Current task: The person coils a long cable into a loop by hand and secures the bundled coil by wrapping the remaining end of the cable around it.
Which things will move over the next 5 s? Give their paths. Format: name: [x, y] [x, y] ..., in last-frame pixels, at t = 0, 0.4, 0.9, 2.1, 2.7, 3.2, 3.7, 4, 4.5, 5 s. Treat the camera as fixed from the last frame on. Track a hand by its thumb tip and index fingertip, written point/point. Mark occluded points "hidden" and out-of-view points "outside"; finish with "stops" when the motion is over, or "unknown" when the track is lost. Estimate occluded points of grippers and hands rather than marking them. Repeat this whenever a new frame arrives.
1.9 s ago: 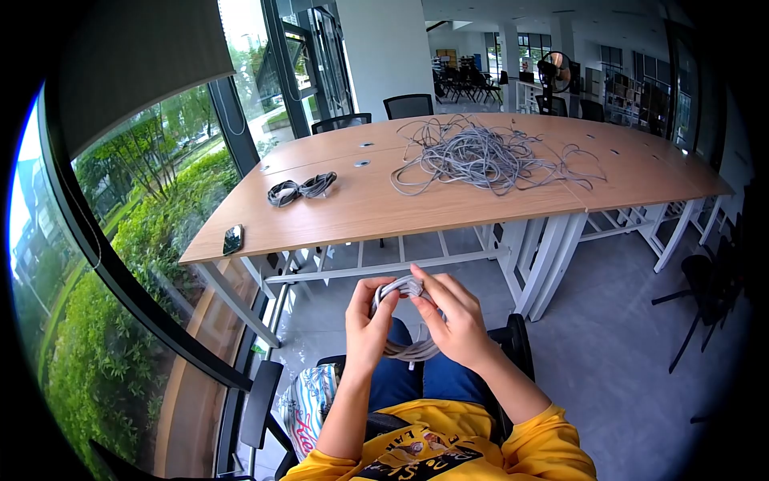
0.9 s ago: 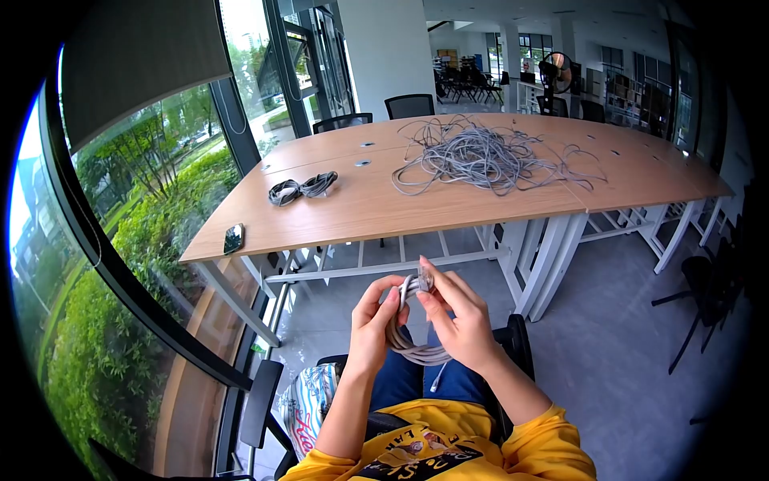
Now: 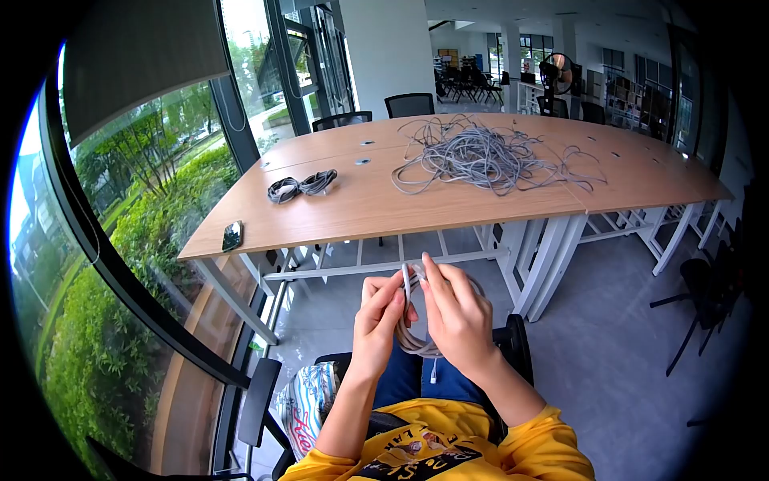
coiled gray network cable: [423, 315] [424, 314] [422, 313] [422, 329] [409, 315] [410, 316] [414, 305] [412, 298] stops
left hand: [400, 296]/[406, 272] [405, 297]/[410, 272] [413, 299]/[419, 276] [410, 297]/[414, 296] [393, 290]/[395, 288] [397, 291]/[395, 292] [399, 281]/[403, 280] [391, 275]/[400, 282] stops
right hand: [427, 289]/[430, 262] [428, 284]/[425, 259] [431, 285]/[430, 261] [427, 300]/[419, 273] [421, 303]/[418, 287] [418, 305]/[416, 290] [423, 291]/[417, 265] [415, 289]/[411, 260] [409, 285]/[412, 261] [415, 291]/[407, 264]

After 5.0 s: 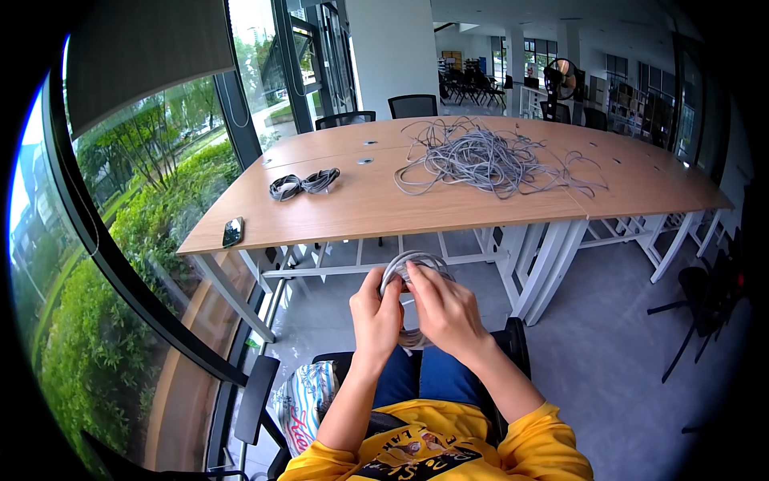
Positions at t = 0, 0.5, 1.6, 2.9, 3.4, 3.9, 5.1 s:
coiled gray network cable: [412, 299] [412, 297] [406, 286] [410, 278] [413, 276] [411, 283] [419, 301]
left hand: [394, 276]/[401, 278] [389, 269]/[399, 274] [388, 275]/[393, 270] [396, 282]/[398, 262] [401, 278]/[402, 254] [386, 269]/[392, 274] [404, 297]/[400, 267]
right hand: [419, 291]/[413, 264] [420, 291]/[404, 259] [412, 282]/[423, 268] [417, 279]/[420, 269] [414, 277]/[415, 269] [421, 280]/[424, 260] [428, 280]/[458, 221]

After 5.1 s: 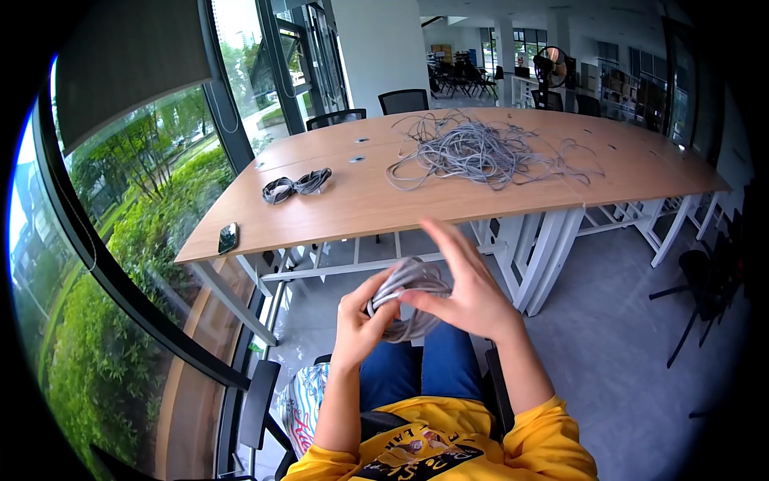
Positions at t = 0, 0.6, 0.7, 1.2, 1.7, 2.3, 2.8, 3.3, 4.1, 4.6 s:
coiled gray network cable: [410, 299] [411, 316] [407, 312] [408, 311] [409, 312] [415, 321] [416, 325] [403, 301] [385, 303] [360, 289]
left hand: [396, 296]/[390, 266] [397, 304]/[401, 276] [392, 301]/[397, 271] [399, 295]/[394, 263] [374, 277]/[391, 258] [382, 268]/[404, 276] [378, 259]/[395, 269] [334, 267]/[381, 287] [317, 267]/[347, 284] [279, 270]/[321, 279]
right hand: [417, 279]/[445, 216] [428, 284]/[426, 275] [423, 287]/[426, 269] [412, 277]/[415, 265] [400, 285]/[420, 270] [406, 294]/[423, 283] [402, 305]/[422, 295] [413, 275]/[423, 251] [430, 281]/[431, 293] [435, 285]/[428, 296]

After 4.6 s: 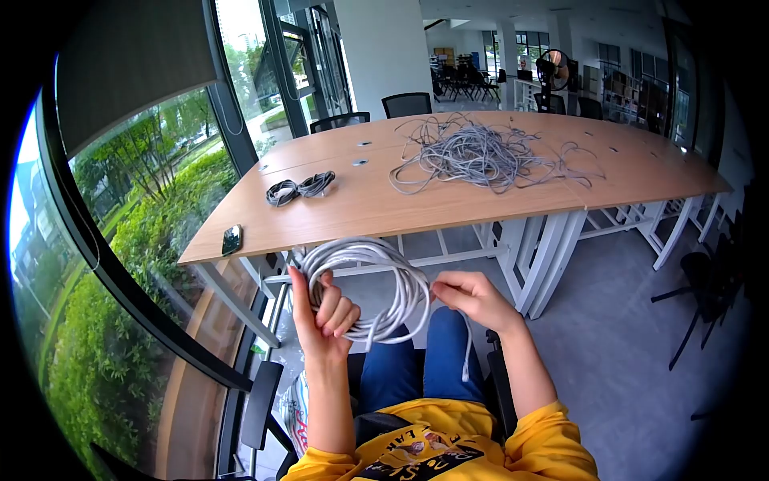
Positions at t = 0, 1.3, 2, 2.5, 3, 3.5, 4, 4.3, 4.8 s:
coiled gray network cable: [364, 291] [387, 297] [399, 298] [396, 296] [416, 337] [408, 314] [390, 291] [396, 294] [407, 288]
left hand: [284, 272]/[326, 280] [375, 291]/[362, 275] [400, 293]/[380, 279] [385, 285]/[382, 287] [412, 328]/[406, 320] [408, 317]/[397, 290] [333, 269]/[364, 260] [343, 273]/[368, 261] [346, 274]/[379, 265]
right hand: [438, 287]/[432, 298] [416, 299]/[421, 299] [410, 296]/[436, 306] [421, 298]/[429, 289] [437, 273]/[445, 271] [434, 275]/[434, 281] [449, 265]/[441, 262] [425, 279]/[434, 264] [423, 281]/[428, 276]

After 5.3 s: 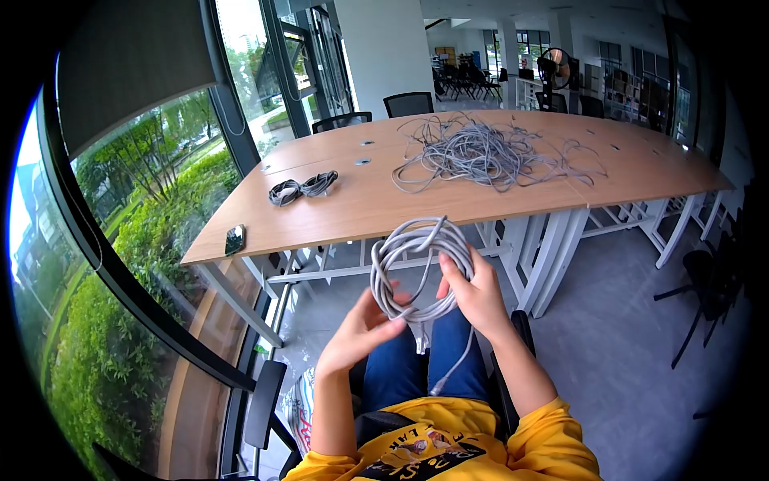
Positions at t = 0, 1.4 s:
coiled gray network cable: [421, 269] [425, 320]
left hand: [395, 311]/[394, 283] [408, 308]/[411, 273]
right hand: [440, 259]/[438, 260] [432, 314]/[434, 290]

